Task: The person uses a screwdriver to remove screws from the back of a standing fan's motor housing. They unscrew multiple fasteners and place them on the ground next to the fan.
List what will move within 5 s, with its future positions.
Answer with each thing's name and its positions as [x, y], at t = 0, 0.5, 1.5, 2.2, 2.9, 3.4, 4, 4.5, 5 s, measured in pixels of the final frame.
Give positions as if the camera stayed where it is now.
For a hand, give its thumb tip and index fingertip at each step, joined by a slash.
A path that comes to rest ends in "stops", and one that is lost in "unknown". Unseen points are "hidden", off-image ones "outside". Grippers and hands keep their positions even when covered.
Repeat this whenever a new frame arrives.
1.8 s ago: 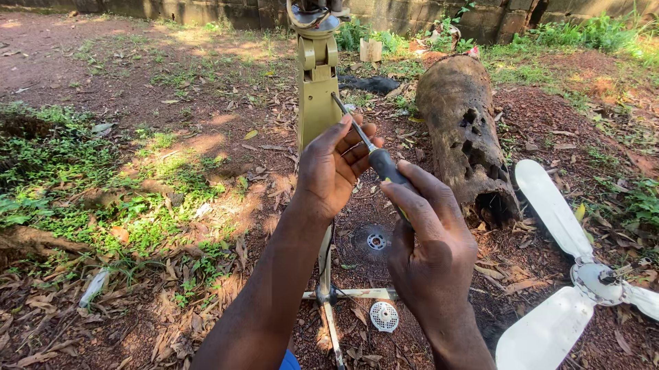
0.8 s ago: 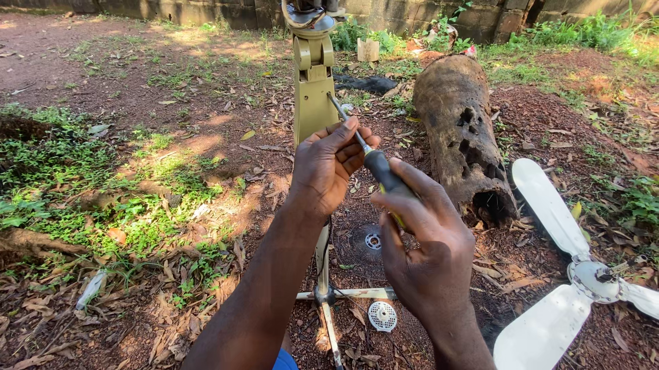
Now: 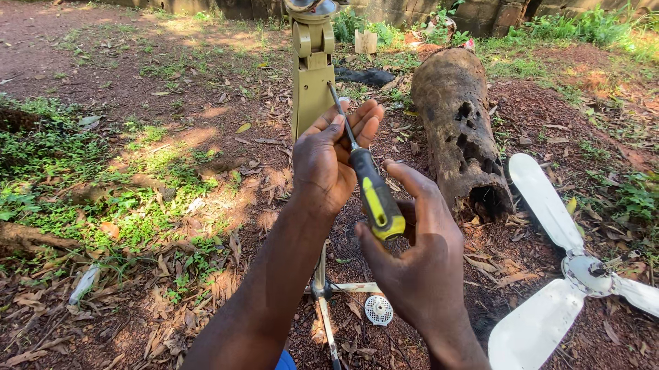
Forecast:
black and yellow screwdriver: [360, 159] [373, 152] [372, 156] [377, 160] [384, 163] [380, 166] [400, 161] [439, 282] [445, 264]
small metal screw: hidden hidden hidden [331, 92] hidden hidden hidden hidden [436, 180]
left hand: [336, 114]/[349, 101] [343, 110]/[357, 103] [338, 113]/[345, 95] [320, 99]/[337, 97] [319, 90]/[335, 90] [321, 88]/[337, 88] [321, 98]/[343, 95] [354, 135]/[373, 133] [432, 185]/[442, 165]
right hand: [363, 224]/[393, 172] [391, 209]/[384, 183] [376, 215]/[397, 165] [392, 222]/[373, 207] [412, 226]/[390, 202] [409, 226]/[389, 203] [424, 211]/[426, 184] [464, 206]/[467, 198] [451, 188]/[442, 184]

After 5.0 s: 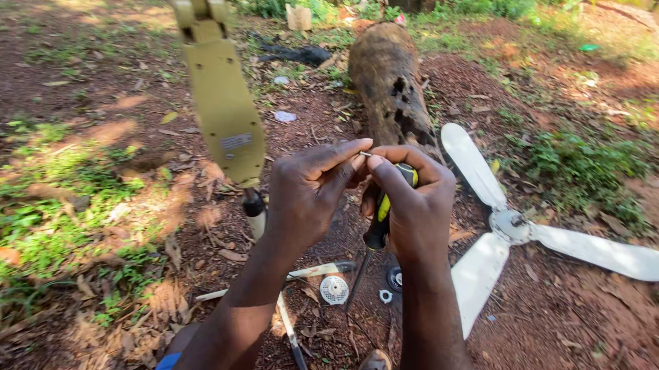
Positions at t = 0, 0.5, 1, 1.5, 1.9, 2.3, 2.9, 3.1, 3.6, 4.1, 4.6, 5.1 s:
black and yellow screwdriver: [375, 236] [398, 186] [371, 224] [376, 237] [372, 230] [377, 229] [357, 181] [327, 180] [349, 163] [306, 142] [294, 139] [293, 143]
small metal screw: [364, 154] [370, 130] hidden hidden hidden hidden hidden hidden hidden hidden hidden hidden
beige fan housing back cover: [227, 111] [227, 111] [227, 111] [227, 111] [227, 111] [227, 111] [227, 111] [227, 111] [227, 111] [224, 40] [219, 35] [228, 32]
small beige locking knob: [248, 184] [248, 184] [248, 184] [248, 184] [248, 184] [248, 184] [248, 184] [248, 184] [248, 184] [259, 125] [264, 123] [262, 120]
left hand: [357, 159]/[365, 138] [341, 132]/[356, 117] [347, 189]/[357, 190] [356, 201]/[361, 206] [357, 197]/[359, 205] [341, 185]/[353, 193] [323, 190]/[330, 196] [274, 170]/[281, 170] [220, 139]/[230, 134] [257, 131]/[241, 104] [258, 118]/[245, 93] [259, 116]/[244, 97]
right hand: [374, 161]/[367, 158] [378, 131]/[374, 130] [366, 195]/[363, 194] [378, 215]/[376, 216] [378, 211]/[376, 212] [381, 206]/[378, 206] [385, 151]/[374, 155] [349, 161]/[345, 163] [330, 177]/[331, 175] [283, 145]/[279, 145] [265, 140]/[276, 141] [279, 137]/[280, 133]

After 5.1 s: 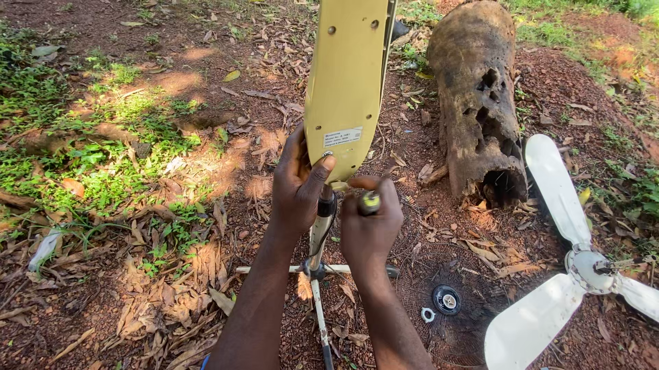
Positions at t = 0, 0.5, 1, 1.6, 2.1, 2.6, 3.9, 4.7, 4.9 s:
black and yellow screwdriver: [370, 202] [358, 205] [366, 199] [359, 201] [365, 201] [370, 204] [359, 210] [354, 211] [361, 206]
beige fan housing back cover: [347, 84] [363, 90] [348, 87] [341, 84] stops
right hand: [351, 189]/[353, 184] [338, 193]/[341, 184] [336, 187]/[338, 187] [335, 186]/[341, 185] [344, 185]/[337, 195] [345, 188]/[348, 184] [333, 188]/[338, 186] [348, 185]/[341, 189] [332, 187]/[334, 189]

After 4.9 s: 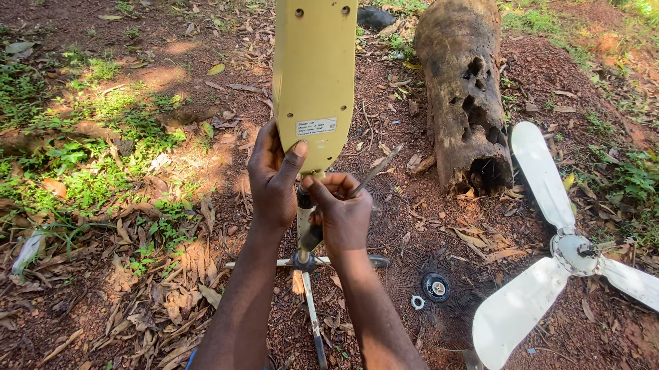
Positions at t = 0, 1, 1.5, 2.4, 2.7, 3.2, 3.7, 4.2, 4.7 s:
black and yellow screwdriver: [345, 198] [348, 193] [338, 199] [334, 216] [341, 207] [342, 204] [331, 208] [343, 204] [340, 204]
right hand: [315, 180]/[317, 182] [327, 175]/[323, 179] [321, 178]/[320, 185] [332, 173]/[326, 184] [318, 181]/[317, 178] [311, 182]/[320, 186] [328, 174]/[322, 182] [323, 181]/[323, 176] [315, 182]/[319, 173]

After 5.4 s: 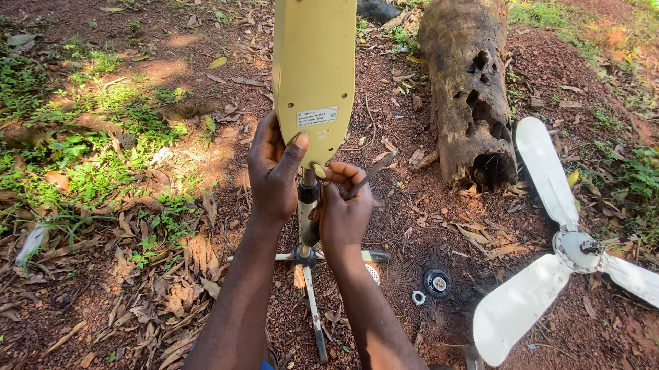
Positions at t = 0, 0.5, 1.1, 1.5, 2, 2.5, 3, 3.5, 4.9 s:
right hand: [327, 179]/[330, 167] [316, 175]/[317, 175] [318, 171]/[323, 170] [311, 176]/[321, 163] [314, 177]/[319, 163] [324, 169]/[316, 176] [326, 177]/[328, 163] [313, 176]/[318, 169] [309, 173]/[314, 175]

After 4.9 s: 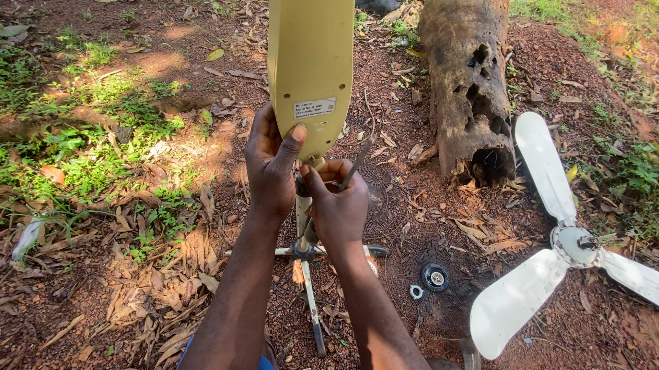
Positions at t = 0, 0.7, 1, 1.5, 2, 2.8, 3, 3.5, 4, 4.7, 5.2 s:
black and yellow screwdriver: [341, 187] [343, 191] [345, 194] [332, 192] [335, 199] [334, 203] [331, 203] stops
beige fan housing back cover: [314, 60] [316, 59] [316, 59] [316, 59] [316, 60] [329, 58] stops
right hand: [309, 167]/[314, 170] [310, 171]/[316, 163] [319, 171]/[321, 157] [306, 171]/[306, 174] [332, 165]/[325, 166] [321, 169]/[328, 162] [318, 168]/[322, 167] [317, 172]/[311, 182] [313, 172]/[312, 175] [318, 175]/[313, 172] [317, 164]/[315, 175]

